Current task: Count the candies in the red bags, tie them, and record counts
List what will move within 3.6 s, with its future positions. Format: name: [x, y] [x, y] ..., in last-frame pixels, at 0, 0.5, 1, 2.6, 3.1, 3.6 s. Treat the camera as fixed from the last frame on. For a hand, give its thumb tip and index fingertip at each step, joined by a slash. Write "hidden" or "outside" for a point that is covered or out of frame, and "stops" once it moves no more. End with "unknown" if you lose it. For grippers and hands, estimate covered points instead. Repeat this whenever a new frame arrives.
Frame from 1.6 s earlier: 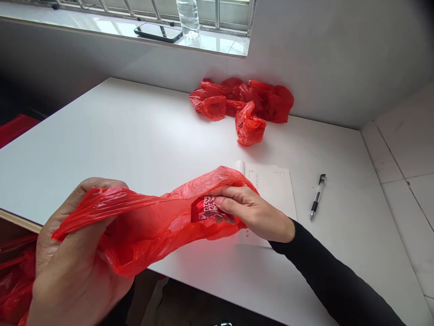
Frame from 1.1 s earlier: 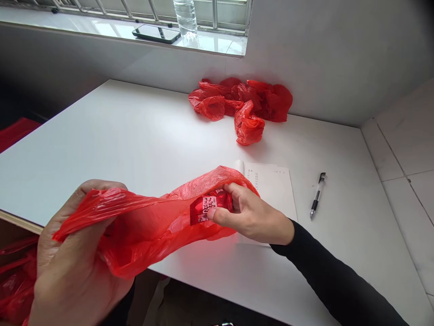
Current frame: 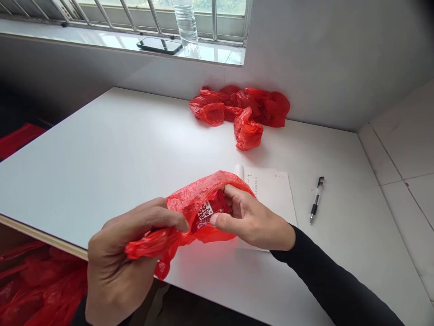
red plastic bag of candies: [193, 213] [196, 205] [204, 206] hidden [166, 234] [81, 271]
red candy packet: [209, 210] [212, 201] [208, 204] hidden hidden hidden
left hand: [175, 226]/[195, 225] [191, 229]/[201, 206] [197, 218]/[198, 221] unknown
right hand: [209, 220]/[215, 213] [208, 218]/[220, 216] [205, 222]/[209, 217] [221, 214]/[205, 195] [260, 196]/[244, 188] [198, 183]/[159, 191]

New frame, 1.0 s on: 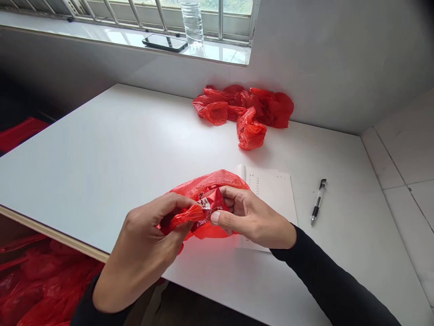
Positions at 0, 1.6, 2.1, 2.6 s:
red plastic bag of candies: [207, 204] hidden [168, 230] [88, 262]
right hand: [208, 220]/[211, 215] [223, 212]/[208, 193] [262, 195]/[247, 187] [206, 178]/[168, 183]

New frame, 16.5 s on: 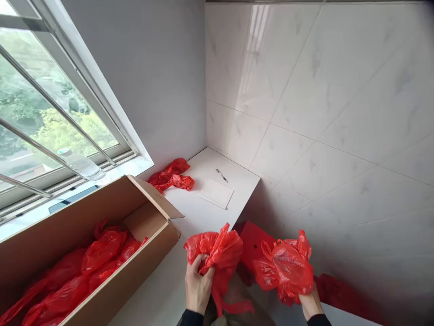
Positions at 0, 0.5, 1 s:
knotted red bag with long tail: [216, 252] [201, 186] [187, 163]
bunch of knotted red bags: [286, 266] [238, 176] [204, 154]
left hand: [211, 260]/[208, 259] [198, 189]/[196, 190] [194, 167]/[185, 163]
right hand: [288, 270]/[288, 258] [236, 177]/[238, 174] [206, 156]/[209, 152]

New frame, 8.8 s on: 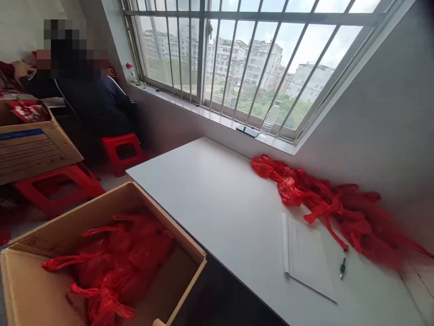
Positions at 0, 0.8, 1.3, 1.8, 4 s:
small red plastic bag of candies: [290, 191] [290, 191] [286, 184] [274, 200] [303, 239]

